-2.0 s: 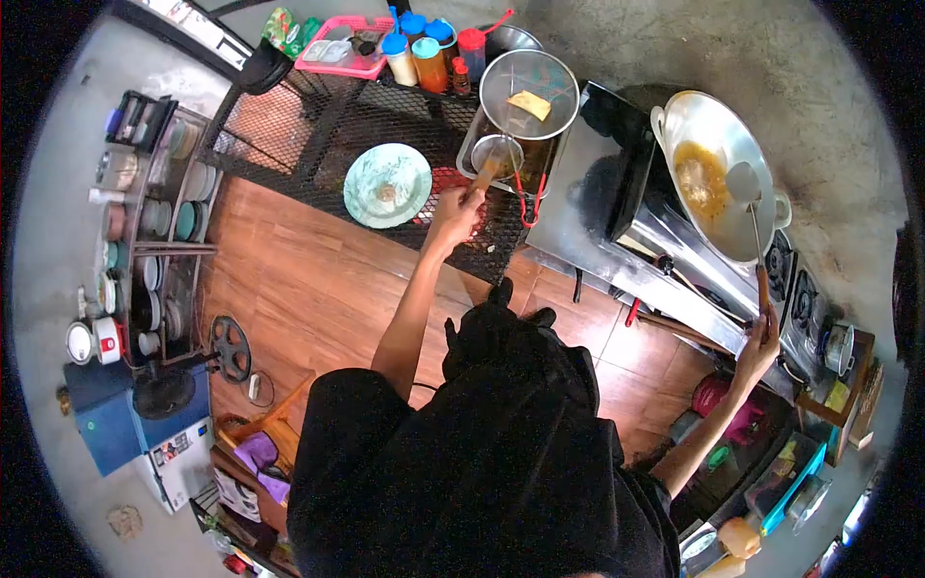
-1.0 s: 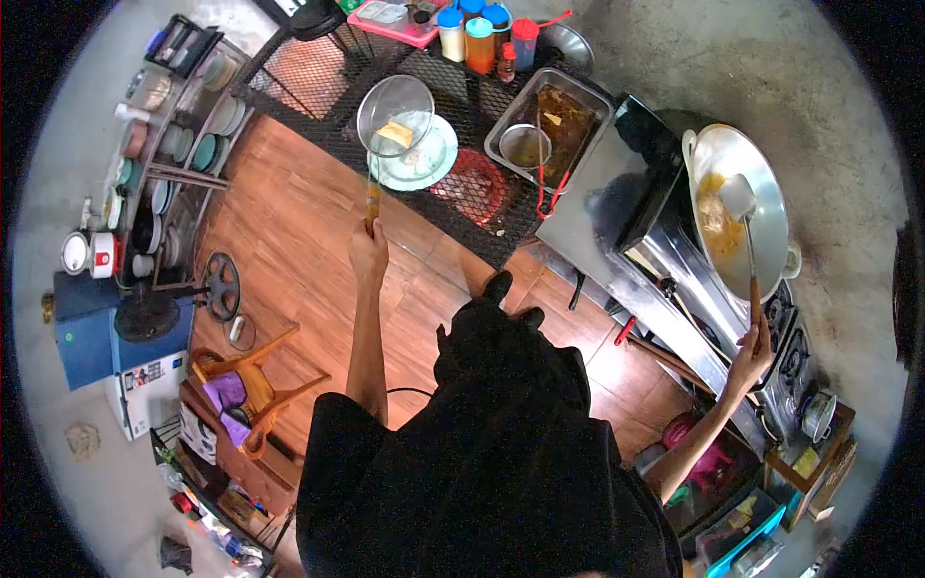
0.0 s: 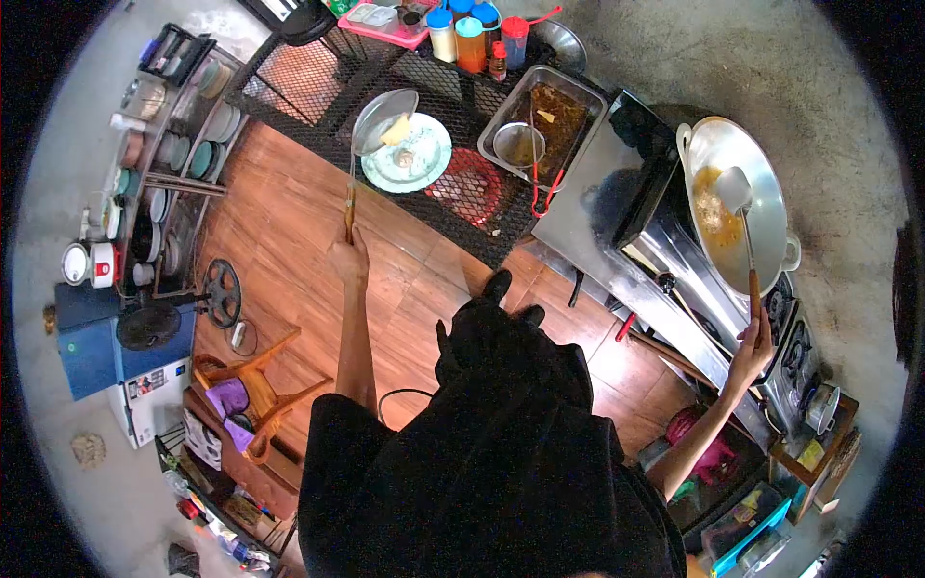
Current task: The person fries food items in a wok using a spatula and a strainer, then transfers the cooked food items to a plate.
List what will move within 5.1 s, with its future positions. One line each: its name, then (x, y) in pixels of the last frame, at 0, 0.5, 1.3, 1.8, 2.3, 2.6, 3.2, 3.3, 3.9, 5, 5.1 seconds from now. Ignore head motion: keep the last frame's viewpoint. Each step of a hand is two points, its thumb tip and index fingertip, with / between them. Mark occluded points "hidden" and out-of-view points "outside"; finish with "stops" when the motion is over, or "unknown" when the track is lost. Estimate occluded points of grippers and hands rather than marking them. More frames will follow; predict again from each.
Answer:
wire mesh strainer with wooden handle: (377, 127) (364, 120) (660, 24) (789, 204) (781, 208) (781, 224) (775, 220) (778, 219) (778, 244) (763, 181) (760, 175)
metal spatula with wooden handle: (749, 243) (749, 246) (785, 287) (794, 295) (799, 297) (792, 274) (812, 281) (815, 281) (807, 297) (803, 307) (804, 307)
lumpy browned fried meat: (710, 207) (710, 207) (710, 207) (710, 207) (710, 207) (714, 208) (721, 226) stops
left hand: (354, 223)/(347, 217) (351, 228)/(345, 221) (498, 158)/(495, 145) (738, 188)/(726, 171) (749, 190)/(741, 180) (748, 202)/(744, 191) (744, 196)/(735, 178) (747, 196)/(739, 178) (765, 196)/(761, 177) (725, 129)/(701, 124) (722, 125)/(698, 117)
right hand: (756, 319)/(763, 308) (754, 323)/(762, 312) (799, 340)/(797, 333) (816, 318)/(817, 321) (831, 298)/(838, 305) (822, 284)/(823, 287) (839, 300)/(841, 296) (840, 303)/(842, 297) (835, 320)/(837, 313) (832, 335)/(831, 333) (831, 334)/(830, 333)

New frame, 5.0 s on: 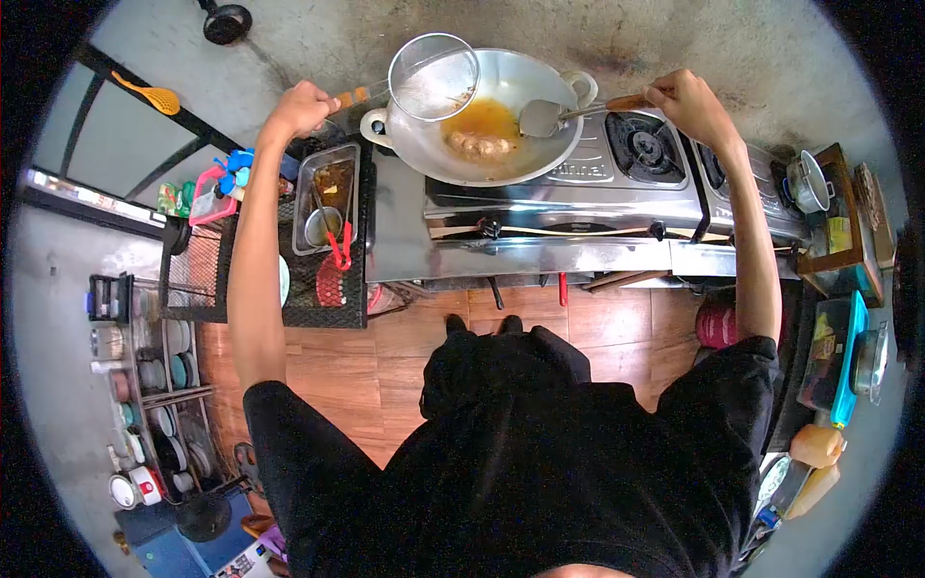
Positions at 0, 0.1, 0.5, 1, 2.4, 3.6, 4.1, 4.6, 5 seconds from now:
wire mesh strainer with wooden handle: (426, 79) (420, 79) (408, 79) (398, 66) (414, 84) (417, 79) (409, 71) stops
metal spatula with wooden handle: (587, 111) (581, 110) (543, 106) (508, 121) (496, 139) (487, 130) (539, 116) (560, 133) (508, 138)
lumpy browned fried meat: (478, 143) (478, 143) (478, 143) (467, 143) hidden (471, 121) (474, 119) (490, 122) (490, 122)
left hand: (338, 99)/(325, 117) (336, 99)/(323, 115) (334, 105)/(325, 111) (330, 100)/(322, 113) (336, 120)/(330, 137) (340, 118)/(337, 133) (333, 117)/(329, 135) stops
right hand: (650, 91)/(657, 92) (642, 90)/(650, 92) (602, 97)/(609, 100) (589, 122)/(594, 137) (576, 164)/(563, 142) (554, 161)/(534, 138) (603, 133)/(603, 117) (627, 83)/(638, 103) (572, 132)/(587, 143)

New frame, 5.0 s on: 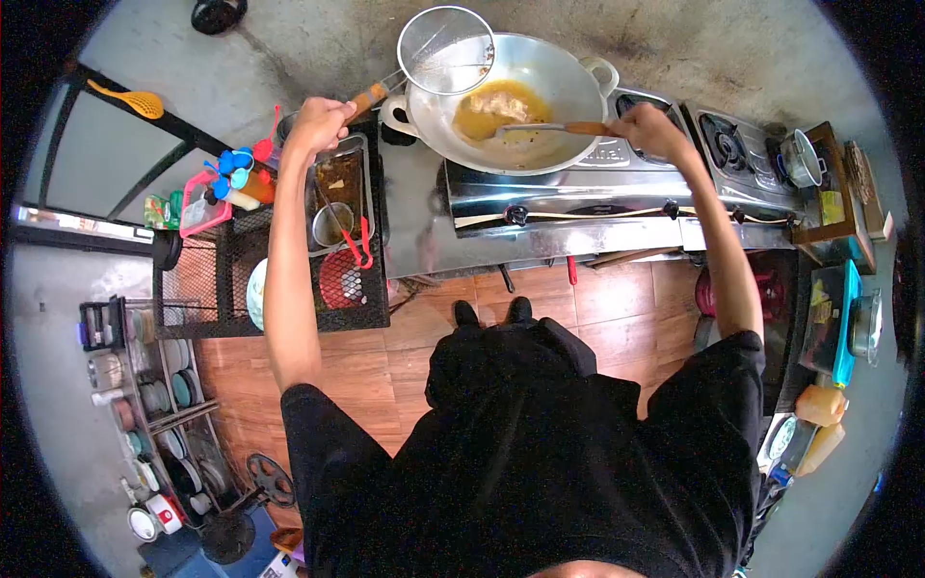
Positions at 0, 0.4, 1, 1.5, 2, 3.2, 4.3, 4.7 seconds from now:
wire mesh strainer with wooden handle: (439, 56) (438, 50) (453, 67) (479, 86) (459, 71) (462, 67) (481, 74) (481, 70)
metal spatula with wooden handle: (543, 126) (543, 122) (602, 93) (580, 43) (615, 48) (595, 128) (584, 36) (587, 48)
left hand: (354, 103)/(353, 122) (354, 99)/(354, 114) (373, 111)/(369, 128) (391, 132)/(387, 151) (375, 130)/(372, 149) (372, 126)/(371, 145) (388, 127)/(388, 145) (392, 129)/(393, 147)
right hand: (609, 123)/(620, 132) (608, 127)/(615, 135) (679, 96)/(684, 104) (651, 61)/(652, 49) (678, 60)/(680, 52) (660, 119)/(662, 121) (671, 69)/(663, 50) (673, 90)/(668, 71)

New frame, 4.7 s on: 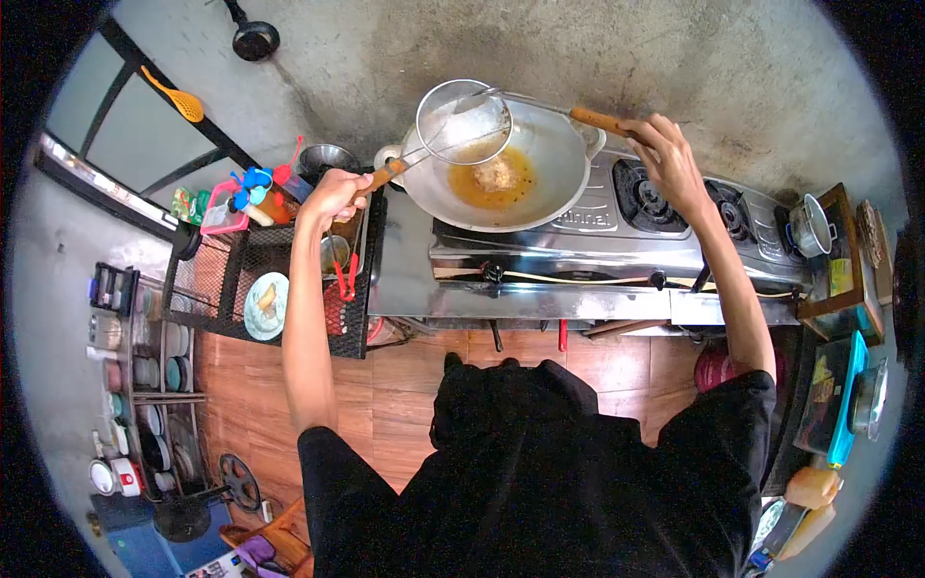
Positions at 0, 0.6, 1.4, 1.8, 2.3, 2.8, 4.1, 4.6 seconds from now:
wire mesh strainer with wooden handle: (457, 127) (422, 118) (414, 113) (403, 111) (403, 110) (428, 114) (457, 140) (450, 128)
metal spatula with wooden handle: (546, 105) (596, 94) (540, 191) (522, 195) (548, 180) (572, 167) (551, 125) (529, 95)
left hand: (370, 176)/(371, 192) (358, 166)/(354, 182) (349, 161)/(345, 177) (338, 159)/(339, 173) (338, 157)/(337, 172) (347, 161)/(345, 179) (374, 173)/(369, 189) (368, 165)/(363, 181)
right hand: (635, 145)/(629, 124) (673, 146)/(671, 131) (604, 200)/(606, 205) (579, 206)/(581, 215) (618, 195)/(624, 197) (634, 176)/(640, 178) (632, 120)/(637, 133) (623, 136)/(614, 115)

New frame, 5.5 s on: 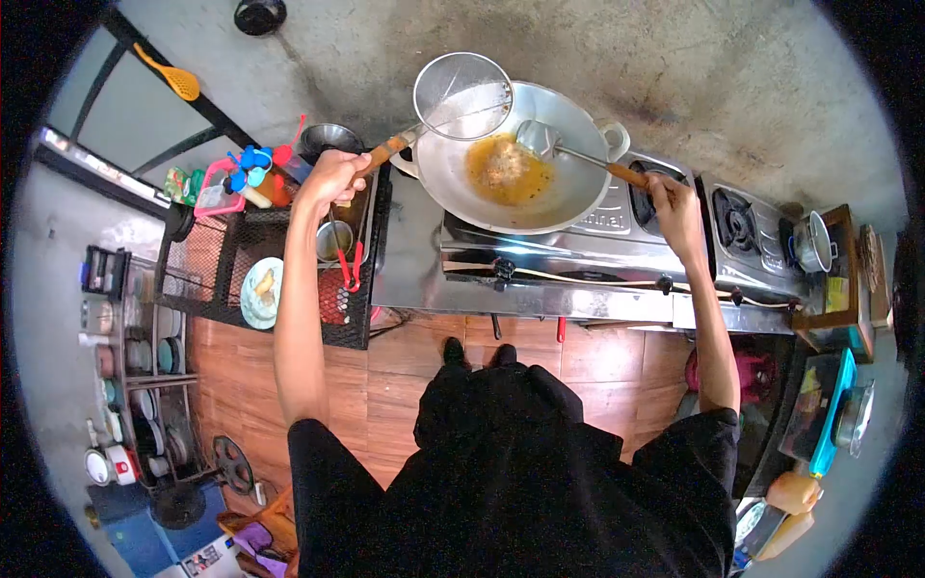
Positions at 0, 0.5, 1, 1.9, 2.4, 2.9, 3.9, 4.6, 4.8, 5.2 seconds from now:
wire mesh strainer with wooden handle: (457, 101) (458, 99) (471, 96) (469, 100) (472, 98) (477, 95) (471, 95) stops
metal spatula with wooden handle: (587, 158) (566, 170) (567, 183) (559, 197) (562, 185) (570, 203) (558, 191) (551, 181) (542, 187) (571, 156)
lumpy browned fried meat: (504, 165) (491, 178) (486, 189) (474, 170) (487, 172) (506, 161) (481, 171) (487, 169) (477, 171) (490, 165)
left hand: (370, 155)/(367, 172) (371, 155)/(371, 173) (377, 145)/(377, 161) (377, 144)/(376, 161) (381, 144)/(382, 161) (385, 145)/(386, 162) (373, 140)/(369, 157) (375, 139)/(377, 154) (374, 143)/(373, 160) (379, 149)/(382, 164)
right hand: (655, 179)/(653, 177) (641, 182)/(634, 186) (654, 213)/(647, 208) (628, 234)/(627, 230) (633, 209)/(629, 209) (651, 227)/(645, 226) (621, 237)/(621, 229) (607, 238)/(611, 226) (599, 235)/(600, 225) (623, 206)/(624, 195)

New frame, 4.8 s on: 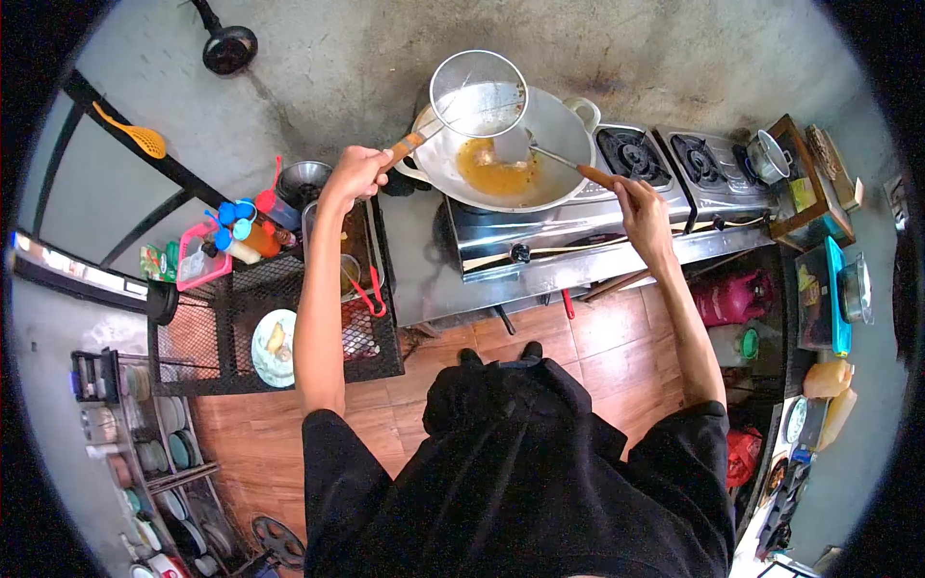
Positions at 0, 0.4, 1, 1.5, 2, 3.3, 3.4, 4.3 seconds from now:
wire mesh strainer with wooden handle: (471, 100) (476, 99) (497, 93) (494, 99) (495, 103) (426, 94) (394, 98) (313, 209)
metal spatula with wooden handle: (561, 159) (573, 130) (593, 135) (587, 139) (583, 152) (584, 161) (582, 160) (576, 166)
lumpy browned fried meat: (496, 159) (505, 152) (529, 148) (536, 152) (529, 173) hidden hidden hidden
left hand: (389, 152)/(390, 169) (398, 156)/(401, 171) (428, 155)/(431, 169) (436, 171)/(442, 187) (436, 174)/(440, 186) (364, 194)/(371, 214) (341, 220)/(351, 240) (329, 324)/(313, 308)
right hand: (620, 186)/(616, 179) (627, 159)/(624, 152) (644, 153)/(638, 147) (634, 154)/(627, 149) (642, 148)/(635, 149) (647, 169)/(641, 168) stops

